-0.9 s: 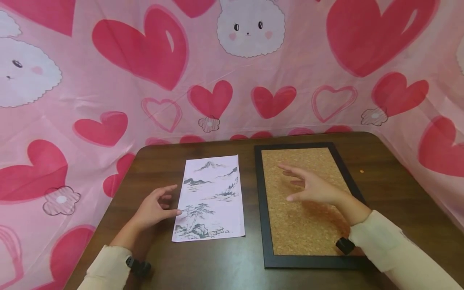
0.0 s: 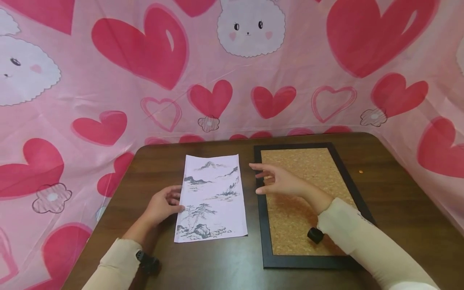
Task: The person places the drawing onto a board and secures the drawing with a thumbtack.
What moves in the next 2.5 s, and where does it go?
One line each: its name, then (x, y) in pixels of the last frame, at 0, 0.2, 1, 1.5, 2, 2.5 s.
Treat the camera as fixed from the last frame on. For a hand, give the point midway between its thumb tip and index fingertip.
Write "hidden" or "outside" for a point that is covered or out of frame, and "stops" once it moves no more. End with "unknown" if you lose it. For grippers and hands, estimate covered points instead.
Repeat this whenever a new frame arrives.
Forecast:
white paper with ink landscape drawing: (212, 197) (212, 197) (212, 184) (219, 183) (228, 194) (233, 200)
left hand: (181, 198) (182, 198) (177, 186) (183, 186) (196, 185) (204, 189)
right hand: (253, 179) (253, 181) (257, 178) (260, 178) (265, 190) (267, 202)

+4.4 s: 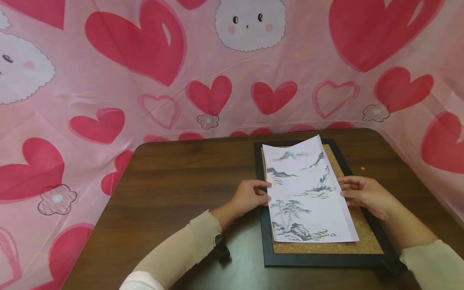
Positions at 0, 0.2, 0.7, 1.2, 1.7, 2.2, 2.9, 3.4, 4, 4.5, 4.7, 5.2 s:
white paper with ink landscape drawing: (305, 192) (309, 192) (313, 194) stops
small orange thumbtack: (363, 168) (363, 168) (363, 168) (363, 168) (363, 168) (363, 168) (363, 168) (363, 168) (361, 159) (345, 151) (339, 149) (326, 152)
left hand: (273, 194) (275, 193) (279, 196) stops
right hand: (338, 189) (343, 190) (349, 193) (360, 188) (379, 172) (375, 170) (367, 168) (368, 169) (364, 160) (349, 149) (342, 148) (328, 151)

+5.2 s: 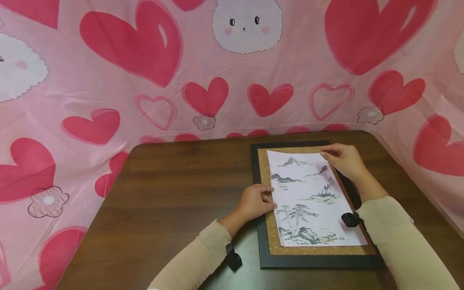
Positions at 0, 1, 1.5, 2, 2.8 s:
small orange thumbtack: (321, 152) (296, 155) stops
right hand: (323, 152) (298, 156) stops

